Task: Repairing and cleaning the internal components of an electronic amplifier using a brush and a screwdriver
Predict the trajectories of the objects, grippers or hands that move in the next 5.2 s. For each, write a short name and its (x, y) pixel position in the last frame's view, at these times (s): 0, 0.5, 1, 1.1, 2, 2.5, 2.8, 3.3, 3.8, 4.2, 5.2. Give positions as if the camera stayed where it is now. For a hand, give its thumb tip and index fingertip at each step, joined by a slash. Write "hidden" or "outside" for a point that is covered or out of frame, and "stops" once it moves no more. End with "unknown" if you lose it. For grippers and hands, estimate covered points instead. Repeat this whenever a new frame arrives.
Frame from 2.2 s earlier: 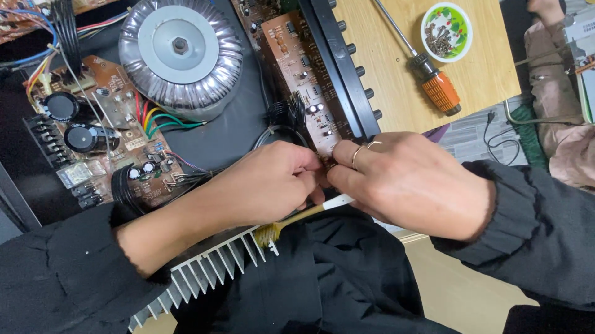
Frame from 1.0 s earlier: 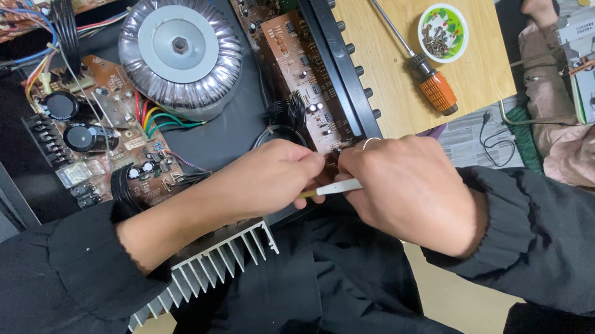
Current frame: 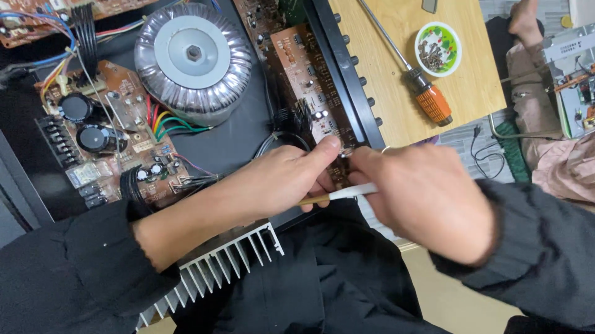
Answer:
small brush with white and yellow handle: (330, 196) (325, 184) (329, 180) (341, 168) (358, 59) hidden hidden hidden hidden hidden hidden
left hand: (333, 140)/(327, 205) (335, 136)/(326, 198) (338, 133)/(322, 204) (328, 114)/(318, 180) (270, 89)/(284, 18) (273, 109)/(298, 38) (274, 112)/(300, 37) (275, 110)/(305, 44) (274, 115)/(303, 46) (273, 106)/(308, 45) (276, 113)/(313, 51)
right hand: (369, 185)/(372, 177) (370, 176)/(370, 169) (374, 182)/(370, 170) (389, 176)/(380, 158) (361, 66)/(350, 65) (356, 52)/(342, 59) (355, 51)/(342, 62) stops

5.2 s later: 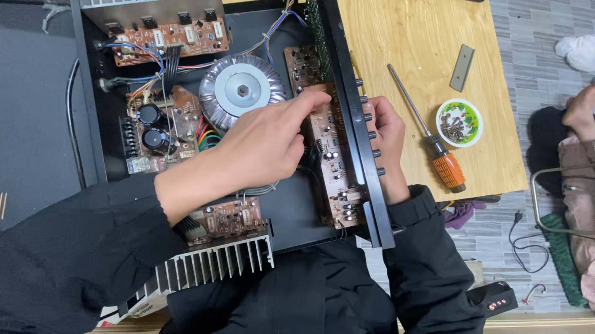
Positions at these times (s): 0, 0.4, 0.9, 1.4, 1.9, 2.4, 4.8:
small brush with white and yellow handle: hidden hidden hidden (447, 53) (378, 86) hidden hidden
left hand: (291, 138)/(324, 97) (294, 126)/(337, 94) (313, 111)/(330, 84) (289, 121)/(306, 94) (285, 128)/(301, 97) (292, 134)/(305, 103) (284, 119)/(305, 89)
right hand: (366, 103)/(356, 113) (365, 103)/(355, 113) (368, 106)/(359, 115) (442, 64)/(425, 64) (378, 98)/(370, 97) (361, 114)/(361, 97) unknown

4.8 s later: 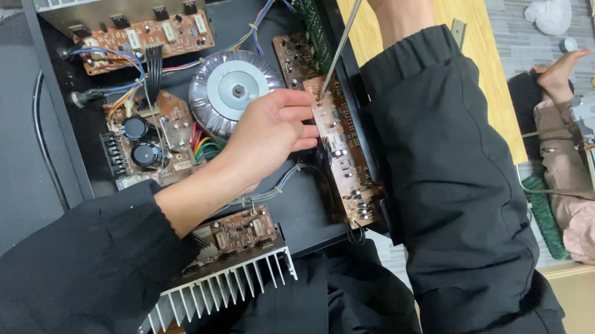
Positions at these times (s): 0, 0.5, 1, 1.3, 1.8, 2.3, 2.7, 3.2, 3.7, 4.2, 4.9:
orange-handled screwdriver: hidden hidden (362, 11) (360, 3) outside outside outside outside outside outside outside
left hand: (297, 131)/(314, 95) (294, 134)/(315, 99) (296, 132)/(313, 90) (296, 133)/(314, 93) (296, 134)/(313, 96) (299, 135)/(313, 86) (303, 148)/(323, 104) (300, 146)/(321, 107) (314, 138)/(312, 99) (335, 145)/(320, 94) (314, 137)/(321, 95)

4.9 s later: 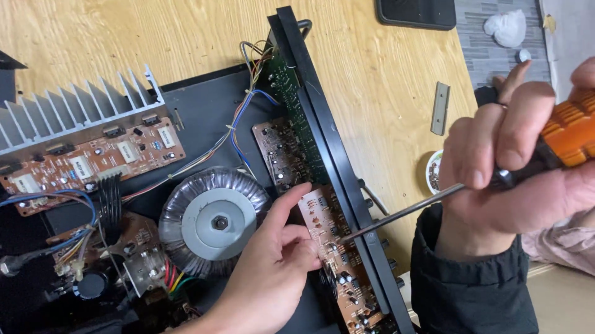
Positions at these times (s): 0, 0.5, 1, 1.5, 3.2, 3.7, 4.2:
orange-handled screwdriver: (470, 184) (444, 176) (434, 121) (399, 99) hidden hidden (402, 116)
left hand: (308, 254)/(310, 189) (305, 244)/(307, 191) (309, 246)/(311, 185) (328, 250)/(302, 182) (290, 272)/(325, 254) (297, 270)/(335, 246) (301, 277)/(332, 254)
right hand: outside/(582, 75) outside/(518, 71) (522, 69)/(462, 79) (452, 91)/(419, 85) unknown

